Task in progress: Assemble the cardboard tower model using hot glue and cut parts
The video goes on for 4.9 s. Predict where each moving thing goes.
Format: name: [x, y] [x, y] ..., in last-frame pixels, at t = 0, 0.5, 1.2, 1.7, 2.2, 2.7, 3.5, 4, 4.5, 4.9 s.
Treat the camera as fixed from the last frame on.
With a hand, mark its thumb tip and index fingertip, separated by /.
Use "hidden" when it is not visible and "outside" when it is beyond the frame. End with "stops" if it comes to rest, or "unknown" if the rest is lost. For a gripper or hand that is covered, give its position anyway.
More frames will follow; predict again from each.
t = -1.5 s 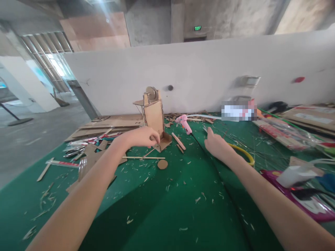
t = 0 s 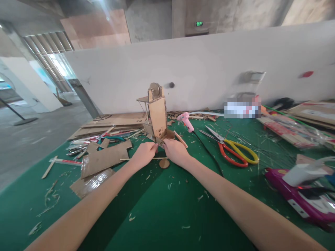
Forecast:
left hand: [158, 144]/[156, 154] [160, 143]/[159, 151] [155, 147]/[151, 154] [160, 144]/[158, 150] [149, 144]/[148, 148] [147, 144]/[146, 151] stops
right hand: [165, 144]/[165, 146] [164, 144]/[165, 146] [164, 145]/[166, 146] [163, 146]/[165, 146] [171, 139]/[172, 134] [169, 142]/[167, 140] stops

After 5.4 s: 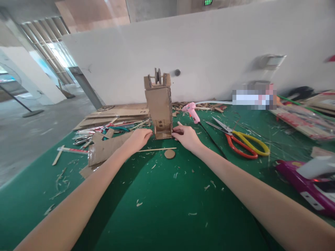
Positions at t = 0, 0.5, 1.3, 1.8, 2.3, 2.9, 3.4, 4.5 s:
left hand: [152, 134]/[150, 140] [152, 134]/[149, 141] [154, 134]/[150, 141] [169, 146]/[166, 148] [170, 143]/[170, 144] [174, 144]/[171, 137] [175, 143]/[173, 140] [176, 143]/[175, 140]
right hand: [173, 134]/[170, 132] [173, 134]/[170, 132] [173, 134]/[172, 133] [180, 129]/[178, 126] [181, 130]/[173, 125] [179, 129]/[175, 124] [178, 126]/[175, 125] [178, 126]/[174, 126]

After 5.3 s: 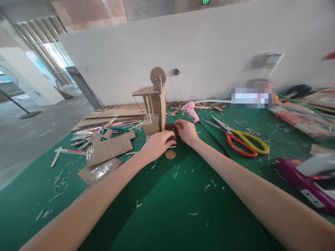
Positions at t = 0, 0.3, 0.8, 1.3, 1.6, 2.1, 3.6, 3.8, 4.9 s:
left hand: [175, 142]/[176, 139] [176, 142]/[176, 139] [175, 141]/[175, 140] [174, 139]/[172, 142] [174, 139]/[172, 142] [159, 135]/[160, 130] [155, 128]/[158, 127] [154, 130]/[156, 129] [154, 130]/[155, 128]
right hand: [178, 125]/[173, 126] [178, 125]/[174, 126] [178, 125]/[173, 125] [177, 126]/[173, 126] [177, 126]/[173, 126] [178, 130]/[174, 129] [173, 131]/[172, 134] stops

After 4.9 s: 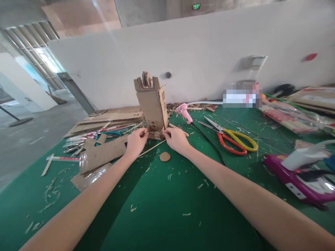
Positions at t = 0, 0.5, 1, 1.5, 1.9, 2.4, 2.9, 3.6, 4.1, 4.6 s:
left hand: [147, 133]/[149, 131] [143, 135]/[149, 131] [148, 137]/[151, 138] [148, 137]/[151, 140] [148, 135]/[147, 142] [149, 138]/[150, 142] [147, 137]/[145, 145] [147, 137]/[149, 139] stops
right hand: [166, 134]/[164, 137] [162, 135]/[159, 130] [168, 134]/[164, 134] [168, 134]/[163, 133] [169, 134]/[164, 132] [169, 135]/[164, 133] [167, 135]/[164, 134] stops

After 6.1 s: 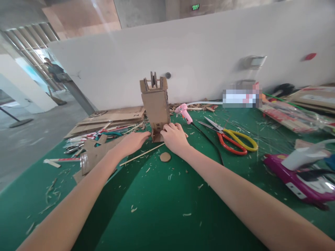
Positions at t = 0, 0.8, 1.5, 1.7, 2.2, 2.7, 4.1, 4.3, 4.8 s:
short thin wooden stick: hidden [163, 116] [172, 134] [171, 134] [169, 134] [166, 133] hidden hidden hidden
left hand: [147, 138]/[151, 138] [166, 114]/[163, 116] [165, 135]/[166, 133] [166, 136]/[167, 134] [165, 134]/[167, 134] [161, 135]/[164, 130] [153, 133]/[154, 132] stops
right hand: [165, 134]/[164, 136] [171, 126]/[168, 118] [180, 136]/[181, 136] [178, 136]/[179, 137] [176, 134]/[176, 139] [169, 132]/[168, 138] [168, 134]/[169, 138] [167, 133]/[168, 138] [172, 135]/[170, 139]

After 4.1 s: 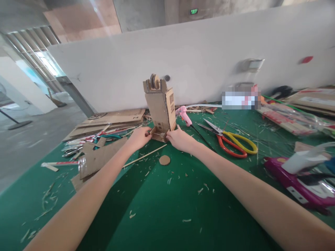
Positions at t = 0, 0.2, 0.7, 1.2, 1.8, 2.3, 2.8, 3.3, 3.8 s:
left hand: [152, 135]/[154, 134] [152, 135]/[154, 134] [152, 135]/[153, 135] [152, 135]/[153, 135] [152, 135]/[153, 136] [153, 135]/[150, 132] [152, 133]/[150, 131] [157, 135]/[158, 135] [159, 137]/[161, 138]
right hand: [167, 136]/[169, 140] [167, 136]/[168, 140] [171, 137]/[170, 142] [169, 137]/[170, 141] [169, 136]/[169, 141] [167, 137]/[163, 136] [165, 137]/[162, 138] [167, 137]/[164, 136] [170, 136]/[167, 135]

